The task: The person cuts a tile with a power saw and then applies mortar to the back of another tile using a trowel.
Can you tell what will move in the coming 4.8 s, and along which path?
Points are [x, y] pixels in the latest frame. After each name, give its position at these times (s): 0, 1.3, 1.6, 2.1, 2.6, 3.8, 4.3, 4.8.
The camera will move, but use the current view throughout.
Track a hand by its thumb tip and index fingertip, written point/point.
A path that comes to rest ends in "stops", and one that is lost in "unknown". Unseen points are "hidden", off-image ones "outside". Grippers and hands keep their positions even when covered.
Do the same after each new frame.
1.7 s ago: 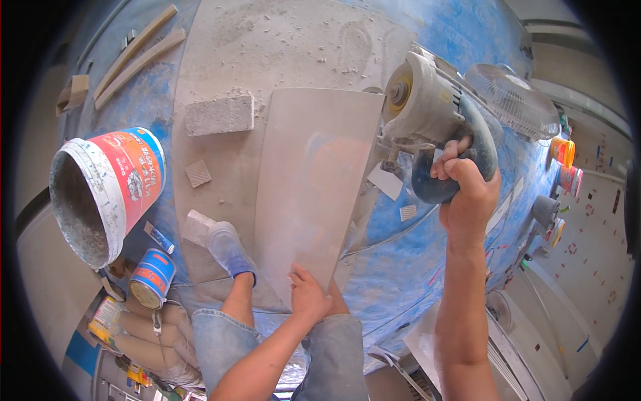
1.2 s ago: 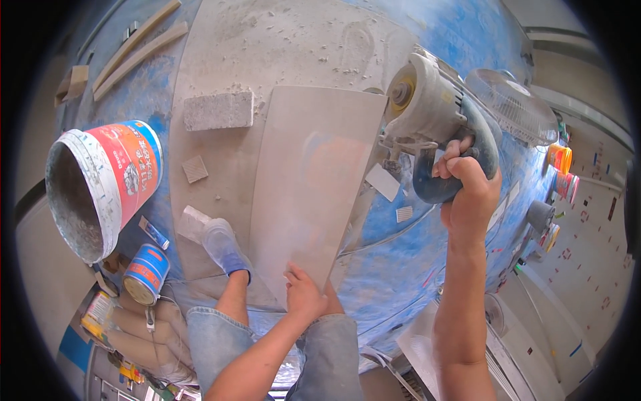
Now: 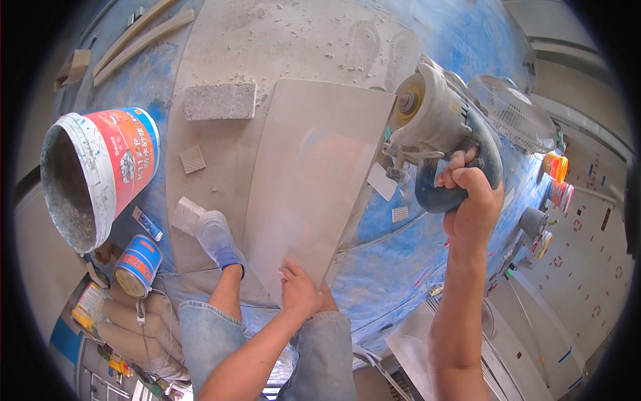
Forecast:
handheld power tile saw: [442, 130] [438, 140] [437, 142] [436, 144] [434, 147] [430, 152] [429, 155] [427, 158]
right hand: [462, 171]/[465, 161] [461, 182]/[463, 173] [461, 183]/[463, 174] [460, 185]/[461, 173] [459, 188]/[460, 176] [457, 192]/[458, 179] unknown

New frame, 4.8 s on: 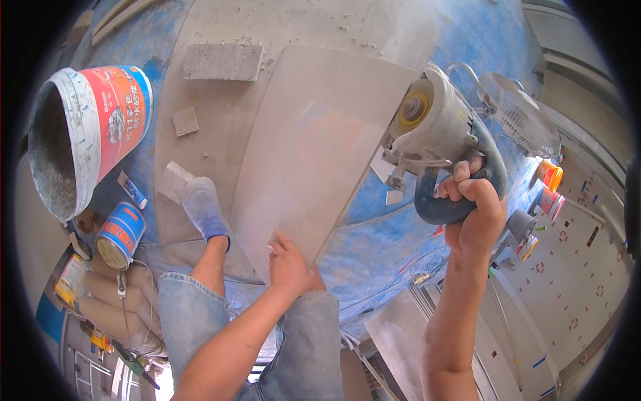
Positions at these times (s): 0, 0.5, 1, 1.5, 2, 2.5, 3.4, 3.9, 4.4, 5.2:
handheld power tile saw: [445, 138] [443, 140] [439, 145] [436, 150] [434, 154] [431, 157] [425, 164] [425, 167] [422, 169] [418, 176]
right hand: [470, 183]/[471, 169] [467, 187]/[468, 173] [463, 192]/[465, 180] [461, 198]/[464, 184] [460, 202]/[462, 191] [458, 205]/[460, 193] [454, 213]/[456, 198] [452, 214]/[455, 200] [450, 216]/[452, 202] [446, 222]/[449, 208]

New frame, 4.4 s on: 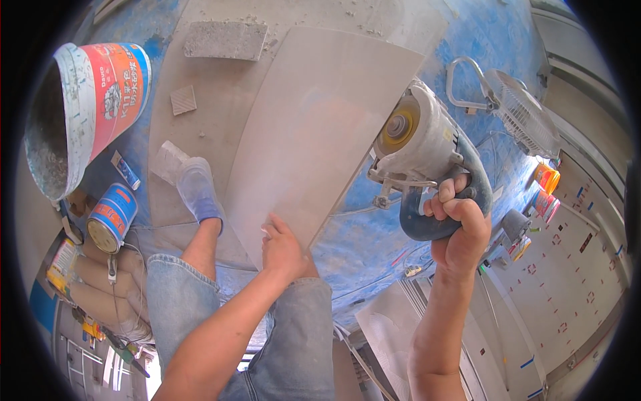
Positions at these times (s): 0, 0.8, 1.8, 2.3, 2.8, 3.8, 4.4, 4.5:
handheld power tile saw: [428, 153] [423, 160] [419, 166] [415, 170] [414, 174] [408, 182] stops
right hand: [455, 203]/[457, 189] [450, 209]/[453, 194] [445, 217]/[446, 203] [442, 222]/[443, 207] [439, 226]/[441, 210] [434, 235]/[437, 218] [431, 235]/[437, 216] [429, 238]/[434, 218]

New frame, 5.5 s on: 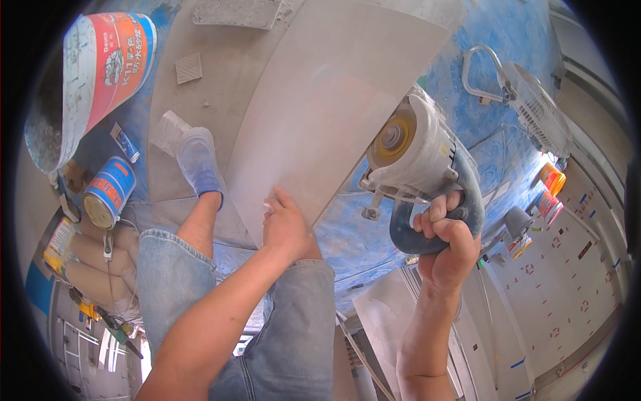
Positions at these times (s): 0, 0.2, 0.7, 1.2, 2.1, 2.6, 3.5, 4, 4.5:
handheld power tile saw: [422, 165] [420, 167] [418, 170] [414, 174] [408, 182] [405, 185] [400, 190] [398, 191] [395, 193]
right hand: [445, 224]/[449, 203] [443, 226]/[447, 204] [441, 228]/[446, 207] [436, 234]/[442, 218] [431, 241]/[437, 222] [427, 245]/[433, 226] [421, 249]/[429, 231] [416, 253]/[424, 231] [413, 255]/[422, 238]

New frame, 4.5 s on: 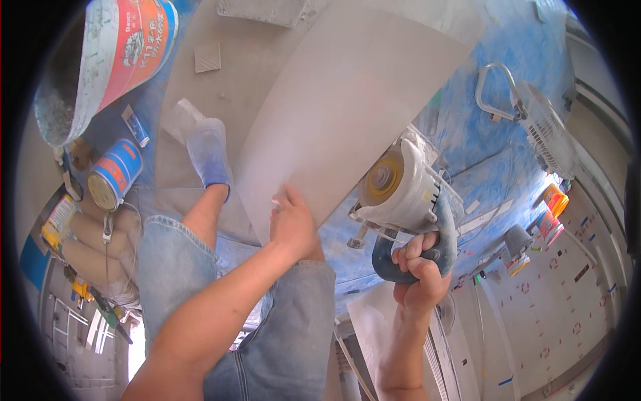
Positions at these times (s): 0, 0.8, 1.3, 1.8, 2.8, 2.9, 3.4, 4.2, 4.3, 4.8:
handheld power tile saw: [404, 200] [419, 236] [425, 246] [424, 228] [402, 210] [402, 209] [400, 211] [397, 214] stops
large beige rectangular tile: [340, 104] [342, 111] [319, 105] [323, 104] [322, 118] [322, 116] [326, 123] stops
left hand: [306, 228]/[282, 186] [311, 230]/[282, 187] [291, 224]/[287, 187] [291, 227]/[274, 186] [301, 230]/[280, 190] stops
right hand: [417, 262]/[427, 246] [419, 289]/[428, 277] [422, 284]/[428, 269] [418, 264]/[424, 250] [404, 253]/[416, 215] [404, 253]/[414, 217] [404, 255]/[412, 238] stops

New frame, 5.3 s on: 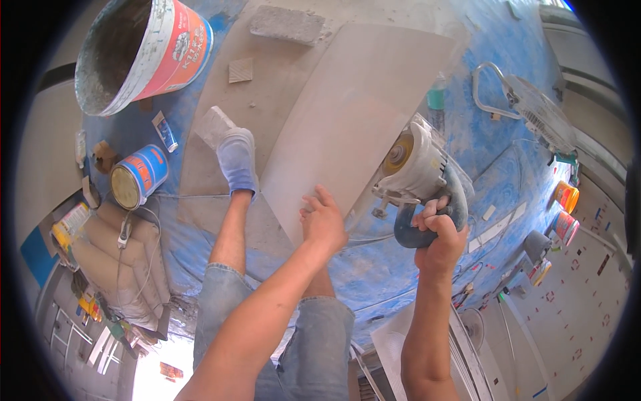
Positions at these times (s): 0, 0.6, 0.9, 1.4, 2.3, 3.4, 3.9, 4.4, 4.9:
handheld power tile saw: [421, 176] [419, 179] [419, 180] [415, 184] [412, 189] [408, 194] [416, 212] [414, 251] [381, 242]
large beige rectangular tile: [351, 123] [351, 122] [350, 123] [351, 124] [351, 125] [351, 124] [342, 116] [330, 99] [321, 75]
left hand: [336, 229]/[315, 187] [331, 228]/[313, 187] [334, 229]/[314, 186] [332, 228]/[313, 187] [338, 230]/[314, 186] [336, 229]/[315, 186] [322, 228]/[303, 183] [297, 219]/[288, 177] [274, 211]/[274, 179]
right hand: [437, 217]/[439, 203] [436, 219]/[438, 207] [435, 220]/[438, 208] [431, 226]/[436, 214] [428, 230]/[432, 216] [423, 236]/[427, 220] [428, 249]/[435, 236] [431, 256]/[429, 256] [391, 258]/[391, 256]

